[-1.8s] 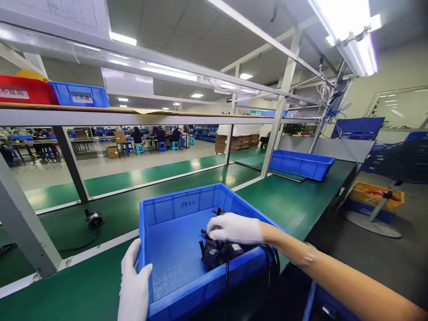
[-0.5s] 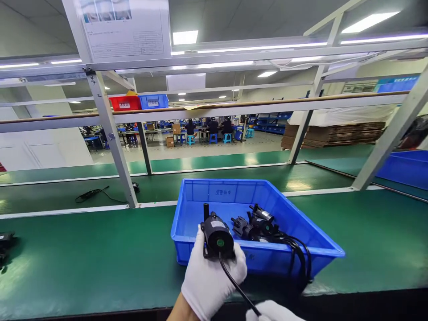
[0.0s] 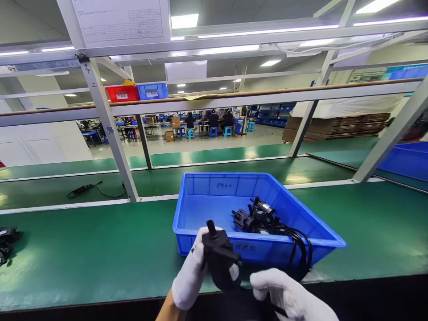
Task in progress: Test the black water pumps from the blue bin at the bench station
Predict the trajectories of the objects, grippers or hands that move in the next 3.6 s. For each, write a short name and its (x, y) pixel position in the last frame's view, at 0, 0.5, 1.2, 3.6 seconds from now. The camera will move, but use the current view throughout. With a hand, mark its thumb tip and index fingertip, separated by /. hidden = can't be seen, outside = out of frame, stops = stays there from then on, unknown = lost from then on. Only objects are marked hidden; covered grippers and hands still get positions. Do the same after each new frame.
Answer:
black water pump with cord: (221, 259) (230, 277) (249, 280) (193, 171)
left hand: (204, 245)/(220, 235) outside/(204, 232) outside/(194, 247) (167, 177)/(165, 177)

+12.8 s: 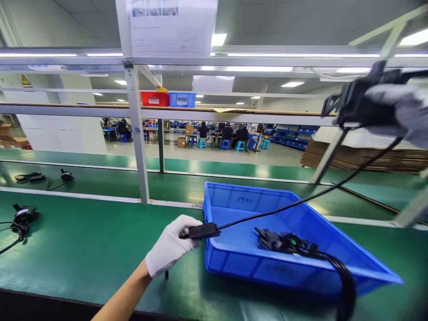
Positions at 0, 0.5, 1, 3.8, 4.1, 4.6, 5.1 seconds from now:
black water pump with cord: (364, 103) (189, 150) (176, 187) stops
left hand: (203, 242)/(200, 228) (176, 160)/(173, 160) unknown

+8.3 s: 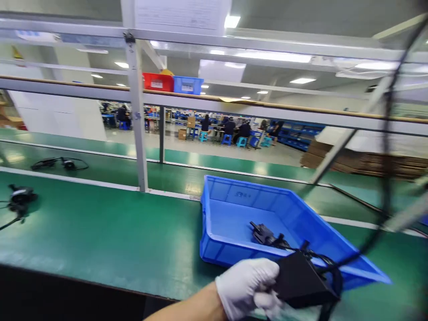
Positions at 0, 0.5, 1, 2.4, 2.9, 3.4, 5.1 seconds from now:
black water pump with cord: (304, 279) (188, 191) (166, 175) (98, 164) stops
black water pump with cord: (263, 235) (263, 235) hidden (304, 233) (296, 292) outside outside

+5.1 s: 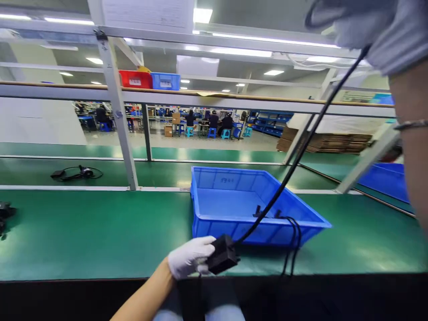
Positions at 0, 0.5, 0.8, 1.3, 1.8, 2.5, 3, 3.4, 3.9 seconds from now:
black water pump with cord: (341, 13) (173, 141) (170, 159) (175, 164) stops
black water pump with cord: (259, 213) (259, 213) (259, 213) (259, 213) (262, 214) (269, 212) (259, 242) (275, 266) (269, 263)
left hand: (218, 242)/(224, 256) (174, 170)/(172, 167) (168, 184)/(166, 181) (161, 182)/(161, 182) (196, 166)/(197, 167) (254, 204)/(278, 209) (247, 214)/(279, 242) (289, 314)/(249, 220) (278, 305)/(244, 219)

